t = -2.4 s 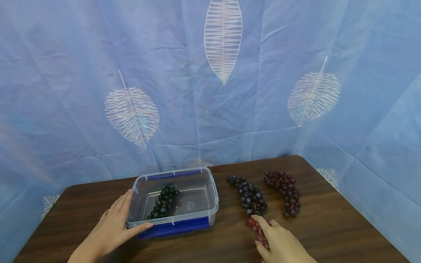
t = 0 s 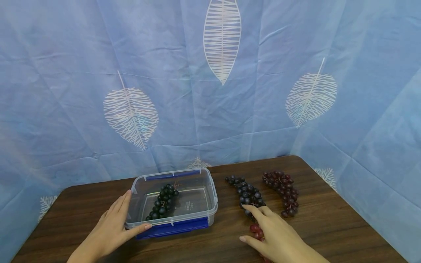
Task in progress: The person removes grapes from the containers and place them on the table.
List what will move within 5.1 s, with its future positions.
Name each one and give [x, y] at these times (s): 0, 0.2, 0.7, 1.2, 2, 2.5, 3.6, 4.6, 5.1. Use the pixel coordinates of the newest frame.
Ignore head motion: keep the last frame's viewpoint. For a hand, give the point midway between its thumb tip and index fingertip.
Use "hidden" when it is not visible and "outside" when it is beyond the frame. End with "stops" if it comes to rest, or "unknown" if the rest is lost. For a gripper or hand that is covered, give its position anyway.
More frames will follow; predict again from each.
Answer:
right hand: [246, 224] [241, 218] [225, 203] [204, 194] [174, 191] [166, 191] [157, 199] [166, 192] [163, 191]

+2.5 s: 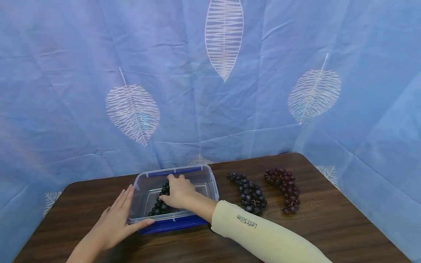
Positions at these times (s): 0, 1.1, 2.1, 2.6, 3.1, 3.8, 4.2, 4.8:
dark green-black grape bunch: [163, 200] [165, 198] [170, 197] [167, 195] [169, 194] [175, 189] [182, 186] [203, 185]
right hand: [168, 188] [159, 195] [168, 189] [165, 188] [167, 183] [172, 174] [179, 169] [199, 167]

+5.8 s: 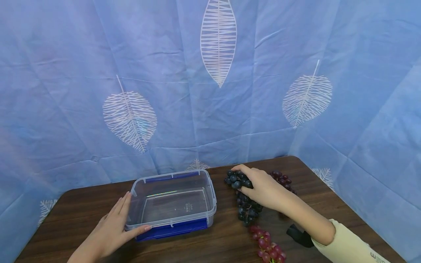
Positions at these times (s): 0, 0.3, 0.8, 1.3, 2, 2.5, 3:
dark green-black grape bunch: [245, 194] [260, 199] [288, 209] [298, 226] [306, 236] [310, 239] [311, 239]
right hand: [241, 179] [256, 180] [279, 192] [289, 208] [297, 224] [302, 228] [303, 229]

